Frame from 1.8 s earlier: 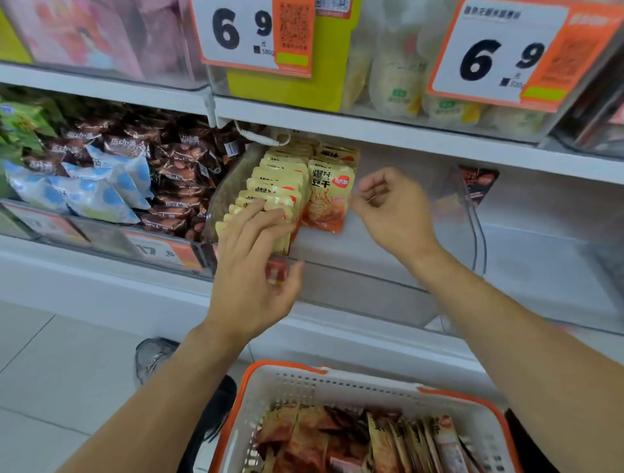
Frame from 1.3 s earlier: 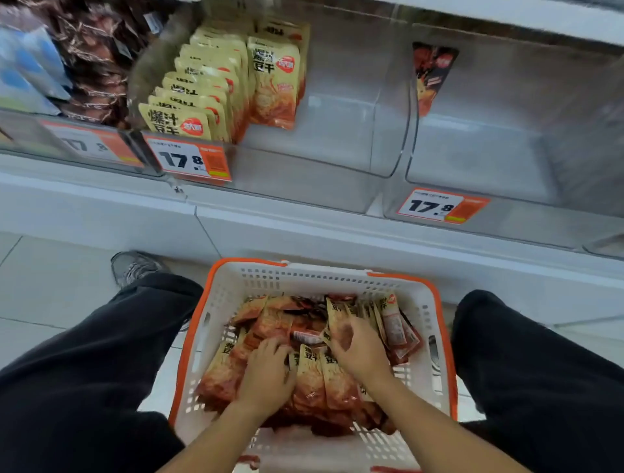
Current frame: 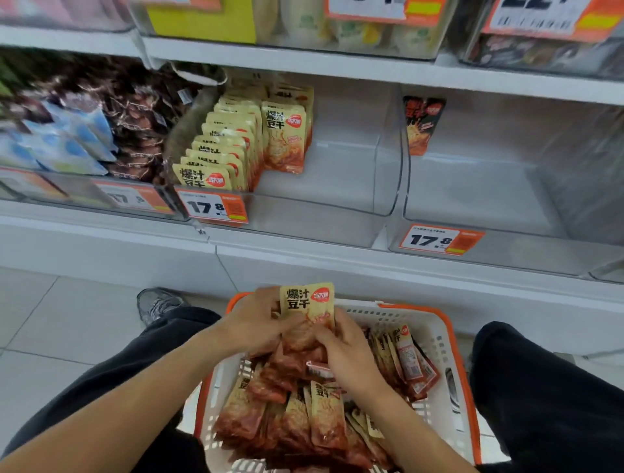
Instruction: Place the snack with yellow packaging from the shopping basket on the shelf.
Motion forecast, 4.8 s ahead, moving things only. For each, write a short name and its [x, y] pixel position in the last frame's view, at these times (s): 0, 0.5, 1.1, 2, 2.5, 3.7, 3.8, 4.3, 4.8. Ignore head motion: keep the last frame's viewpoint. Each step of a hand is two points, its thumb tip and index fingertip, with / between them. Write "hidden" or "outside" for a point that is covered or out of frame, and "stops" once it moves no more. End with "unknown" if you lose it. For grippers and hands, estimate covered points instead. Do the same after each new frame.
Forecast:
yellow dried tofu snack packet: [306, 314] [305, 153] [281, 139] [284, 139] [284, 139] [284, 139] [284, 139] [284, 139] hidden
yellow dried tofu snack packet: [328, 414] [328, 414] [328, 414] [328, 414] [328, 414] [332, 271] [329, 253] [289, 162] [286, 150]
left hand: [303, 315]/[309, 306] [262, 175]/[250, 162] [253, 192]/[230, 159] [300, 277]/[300, 262] [319, 406]/[309, 390] [328, 279]/[319, 257] [316, 253]/[317, 245] [257, 180]/[246, 156] [261, 198]/[234, 155]
right hand: [313, 324]/[306, 310] [312, 168]/[331, 156] [291, 148]/[298, 133] [331, 254]/[333, 249] [343, 412]/[361, 419] [331, 279]/[342, 267] [334, 263]/[339, 251] [297, 170]/[309, 155] [296, 153]/[303, 140]

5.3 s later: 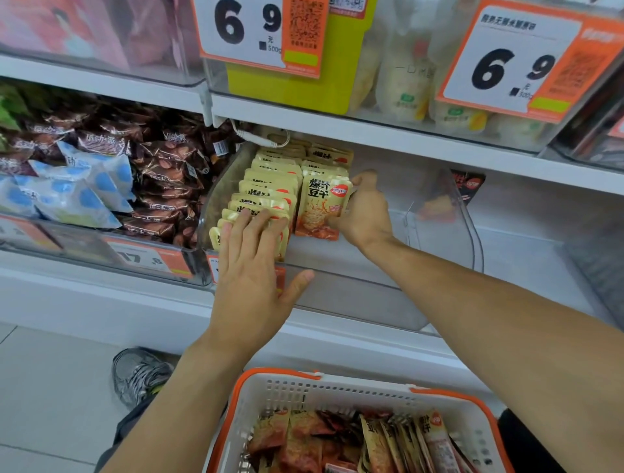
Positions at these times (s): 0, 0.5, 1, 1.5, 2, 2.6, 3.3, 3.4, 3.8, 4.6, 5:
yellow dried tofu snack packet: outside outside outside outside outside outside [385, 388] [389, 351] [337, 215] [319, 216] [319, 216]
left hand: [311, 263]/[282, 220] [312, 263]/[283, 223] [314, 326]/[322, 310] outside/[323, 469] outside outside/[369, 472] [360, 371]/[357, 368] [362, 340]/[358, 335] [286, 278]/[261, 230] [287, 275]/[260, 228] [324, 330]/[324, 313]
right hand: [329, 221]/[353, 188] [317, 216]/[351, 190] [400, 293]/[406, 289] outside/[391, 452] outside/[371, 468] outside/[400, 464] [377, 402]/[390, 391] [382, 365]/[403, 359] [345, 223]/[361, 219] [338, 229]/[349, 225] [400, 369]/[404, 366]

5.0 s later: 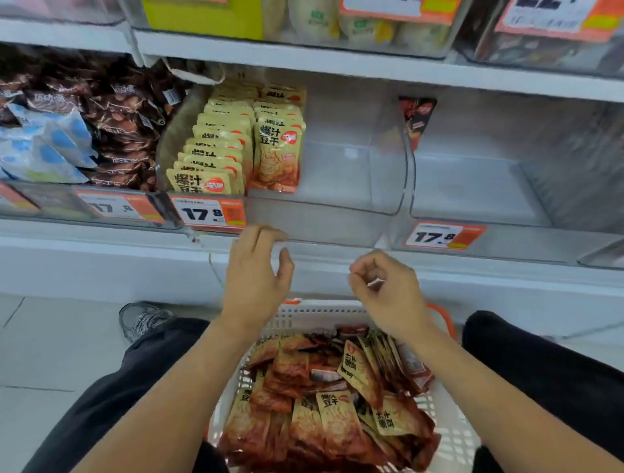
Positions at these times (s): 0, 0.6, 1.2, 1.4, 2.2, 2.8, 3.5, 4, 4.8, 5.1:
yellow dried tofu snack packet: [340, 421] [339, 422] [344, 366] [344, 334] [358, 154] [280, 159] [277, 156] [278, 158] [270, 156] [270, 156]
left hand: [283, 251]/[283, 238] [324, 419]/[321, 401] [336, 355]/[330, 366] [339, 325]/[341, 324] [285, 207]/[281, 182] [255, 209]/[223, 161] [257, 207]/[217, 159] [257, 208]/[217, 162] [329, 319]/[330, 304] [330, 418]/[324, 392]
right hand: [352, 276]/[353, 273] [339, 430]/[355, 414] [347, 375]/[346, 365] [345, 351]/[345, 333] [356, 167]/[375, 144] [275, 167]/[298, 139] [274, 171]/[297, 131] [273, 180]/[296, 147] [360, 309]/[359, 293] [380, 397]/[385, 391]

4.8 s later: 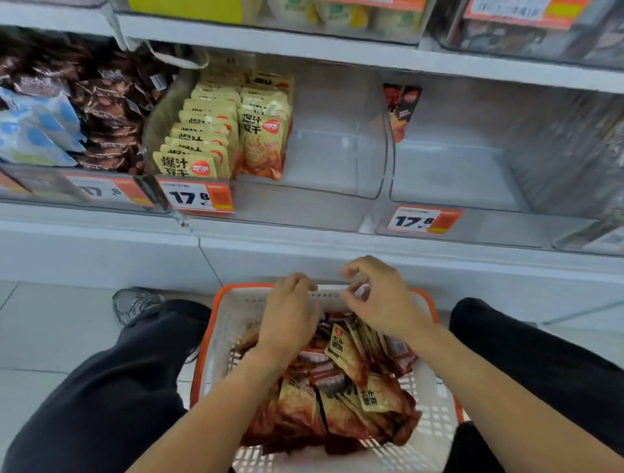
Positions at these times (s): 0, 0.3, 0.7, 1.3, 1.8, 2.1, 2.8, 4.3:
yellow dried tofu snack packet: [382, 395] [382, 395] [371, 402] [370, 411] [344, 357] [323, 300] [277, 135] [259, 147]
left hand: [314, 301]/[316, 287] [316, 396]/[312, 373] [319, 401]/[311, 382] [343, 414]/[334, 414] [340, 348]/[331, 344] [329, 296]/[326, 288] [233, 188]/[212, 152] [324, 389]/[317, 373]
right hand: [343, 290]/[342, 275] [364, 377]/[369, 371] [372, 417]/[371, 398] [372, 439]/[379, 392] [351, 369]/[358, 369] [331, 319]/[325, 306] [283, 150]/[291, 142] [350, 393]/[355, 385]

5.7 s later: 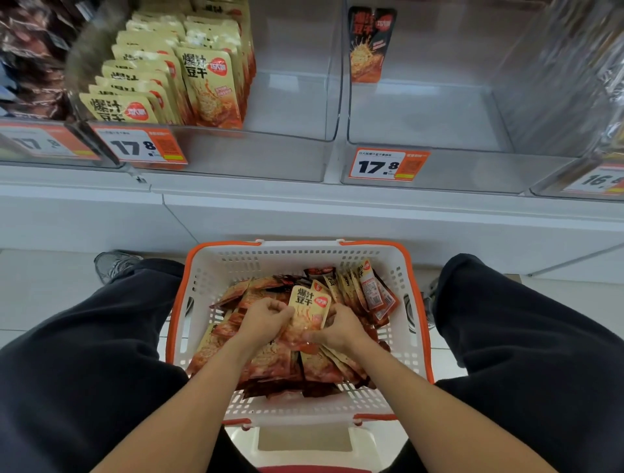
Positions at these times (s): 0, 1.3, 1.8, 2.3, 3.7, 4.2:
yellow dried tofu snack packet: [305, 315] [210, 89] [209, 91] stops
yellow dried tofu snack packet: [270, 364] [270, 364] [270, 364] [270, 364] [294, 274] [239, 93]
left hand: [292, 309]/[288, 314] [191, 137]/[152, 92] [191, 138]/[152, 90] [262, 227]/[255, 200] [281, 300]/[282, 286] [210, 156]/[196, 118]
right hand: [302, 342]/[316, 320] [223, 93]/[230, 86] [224, 92]/[244, 101] [306, 268]/[308, 268] [297, 285]/[305, 264] [271, 105]/[282, 78]

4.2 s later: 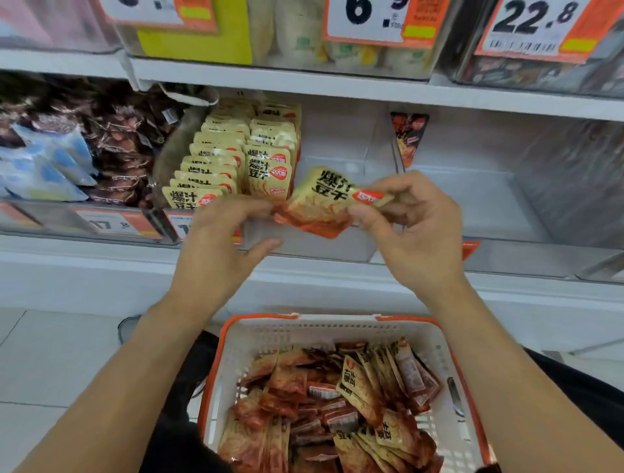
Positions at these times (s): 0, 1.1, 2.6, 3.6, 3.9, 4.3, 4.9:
yellow dried tofu snack packet: [327, 202] [266, 183] [268, 187] [268, 187] [268, 187] [268, 187] hidden
yellow dried tofu snack packet: [353, 454] hidden [351, 453] [348, 346] [330, 302] [301, 153] [267, 189]
left hand: [277, 245]/[269, 212] [242, 221]/[219, 183] [316, 435]/[309, 417] [349, 368]/[354, 361] [329, 324]/[333, 313] [235, 231]/[221, 191] [235, 225]/[222, 189]
right hand: [350, 209]/[368, 192] [269, 183]/[282, 157] outside/[356, 463] [361, 369]/[364, 332] [343, 314]/[347, 303] [313, 164]/[323, 150] [276, 190]/[286, 161]

